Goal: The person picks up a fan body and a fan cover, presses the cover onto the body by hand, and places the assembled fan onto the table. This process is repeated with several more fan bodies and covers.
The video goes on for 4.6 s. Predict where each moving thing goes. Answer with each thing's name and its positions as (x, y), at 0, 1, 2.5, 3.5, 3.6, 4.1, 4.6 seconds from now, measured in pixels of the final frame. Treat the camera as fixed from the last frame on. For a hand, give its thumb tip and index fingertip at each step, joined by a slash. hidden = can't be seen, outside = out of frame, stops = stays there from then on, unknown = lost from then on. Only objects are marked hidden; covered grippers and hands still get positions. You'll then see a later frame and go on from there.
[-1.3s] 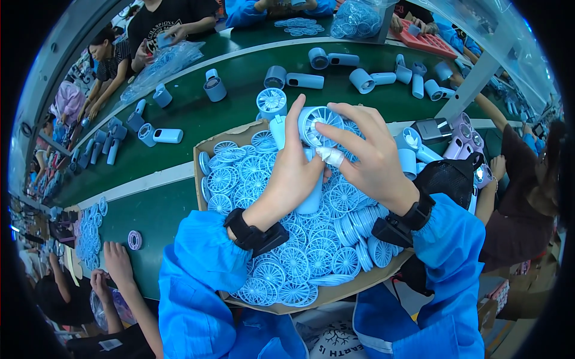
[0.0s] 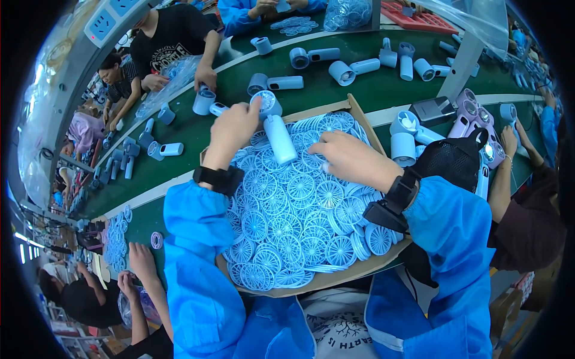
light blue handheld fan body: (274, 127) (263, 115) stops
light blue handheld fan body: hidden hidden (280, 123) (307, 132) (307, 132) (310, 133) (311, 137)
round blue spoked fan cover: hidden hidden (323, 133) (316, 110) stops
left hand: (253, 105)/(243, 115) (242, 131)/(224, 131) (307, 127)/(257, 74) (312, 140)/(292, 88) (312, 141)/(292, 88) (313, 142)/(295, 90) (319, 134)/(303, 96)
right hand: (327, 163)/(311, 150) (319, 157)/(309, 150) (340, 117)/(312, 119) (314, 133)/(311, 104) (313, 134)/(310, 104) (317, 137)/(312, 108) (325, 113)/(313, 93)

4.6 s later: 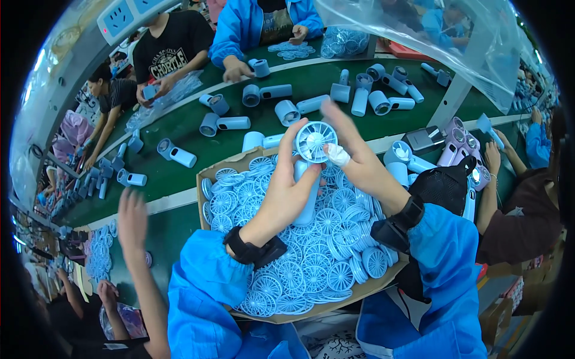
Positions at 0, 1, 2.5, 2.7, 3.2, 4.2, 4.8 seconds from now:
light blue handheld fan body: (310, 166) (200, 148) (187, 157) stops
light blue handheld fan body: (177, 153) hidden (276, 152) (271, 153) (297, 165) (307, 169) (306, 170)
round blue spoked fan cover: (316, 141) (207, 138) hidden hidden hidden hidden hidden
round blue spoked fan cover: hidden hidden (319, 153) (320, 155) (322, 139) (317, 144) (317, 145)
left hand: (317, 163)/(302, 123) (201, 139)/(197, 121) (311, 157)/(252, 99) (305, 155)/(249, 99) (312, 160)/(284, 114) (319, 171)/(300, 121) (317, 172)/(300, 121)
right hand: (326, 141)/(314, 120) (314, 204)/(300, 188) (324, 153)/(311, 142) (335, 150)/(311, 143) (318, 163)/(320, 129) (316, 170)/(312, 142) (317, 173)/(313, 144)

